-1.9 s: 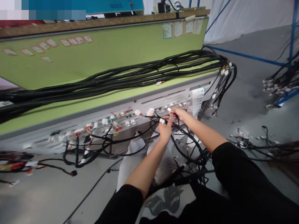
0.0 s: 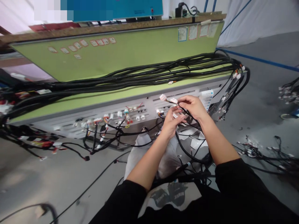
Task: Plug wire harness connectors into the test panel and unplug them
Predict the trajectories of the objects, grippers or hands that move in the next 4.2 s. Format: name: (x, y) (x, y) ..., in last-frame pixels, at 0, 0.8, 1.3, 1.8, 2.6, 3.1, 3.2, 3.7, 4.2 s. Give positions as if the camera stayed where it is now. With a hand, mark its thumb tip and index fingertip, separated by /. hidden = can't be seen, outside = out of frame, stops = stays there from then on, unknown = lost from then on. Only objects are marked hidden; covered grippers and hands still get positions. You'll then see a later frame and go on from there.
black wire harness with white connectors: (181, 119) (180, 126) (176, 127) stops
left hand: (184, 114)/(179, 108) (172, 116)/(171, 116) (169, 122)/(168, 123) (166, 122)/(166, 123) stops
right hand: (179, 105)/(177, 102) (191, 86)/(187, 91) (191, 101)/(192, 104) (189, 105)/(188, 109) (188, 105)/(187, 108) stops

